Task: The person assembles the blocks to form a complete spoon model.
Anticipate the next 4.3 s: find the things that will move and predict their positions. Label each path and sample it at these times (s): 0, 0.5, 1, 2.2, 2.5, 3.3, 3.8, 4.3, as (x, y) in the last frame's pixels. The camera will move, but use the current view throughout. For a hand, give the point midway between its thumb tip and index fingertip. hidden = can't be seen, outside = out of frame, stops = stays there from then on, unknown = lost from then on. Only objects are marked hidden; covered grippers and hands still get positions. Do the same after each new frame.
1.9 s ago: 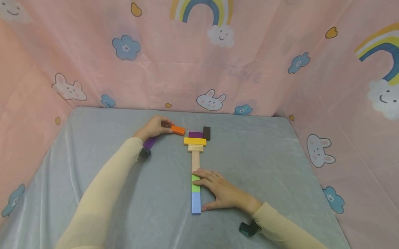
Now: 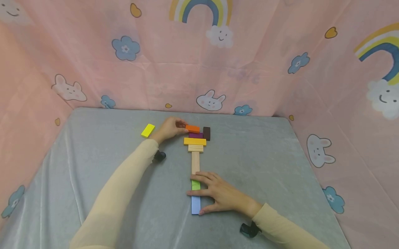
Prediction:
left hand: (194, 128) (195, 126) (197, 127) (197, 127) (198, 127) (190, 123) (183, 119) (175, 117)

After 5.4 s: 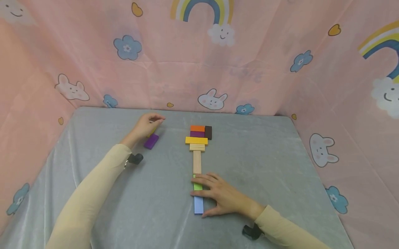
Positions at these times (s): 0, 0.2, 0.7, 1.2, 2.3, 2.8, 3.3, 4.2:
purple block: (152, 142) (152, 142) (152, 142) (152, 142) (152, 142) (154, 139) (154, 139) (175, 128)
left hand: (170, 119) (170, 120) (169, 120) (169, 121) (165, 131) (165, 137) (164, 139) (184, 129)

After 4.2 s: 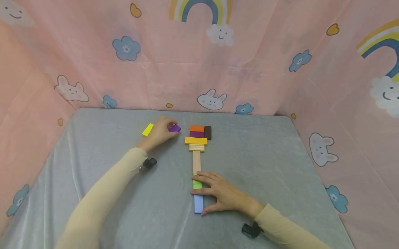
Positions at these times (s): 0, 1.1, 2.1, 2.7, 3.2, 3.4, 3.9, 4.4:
purple block: (175, 129) (175, 132) (184, 129) (186, 131) (186, 131) (186, 131) hidden hidden
left hand: (184, 129) (183, 132) (192, 129) (191, 127) (192, 127) (193, 126) (212, 126) (213, 130)

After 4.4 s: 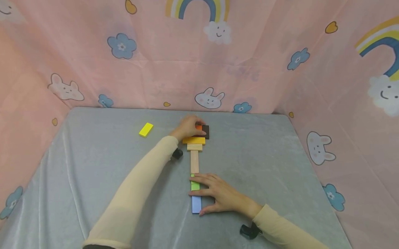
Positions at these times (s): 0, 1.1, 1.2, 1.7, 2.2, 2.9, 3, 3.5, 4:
bright yellow block: (146, 129) (146, 129) (146, 129) (146, 129) (146, 130) (148, 130) (148, 130) (167, 118) (187, 116)
left hand: (211, 129) (194, 118) (185, 116) (153, 125) (151, 133) (150, 133) (150, 132) (169, 119) (190, 116)

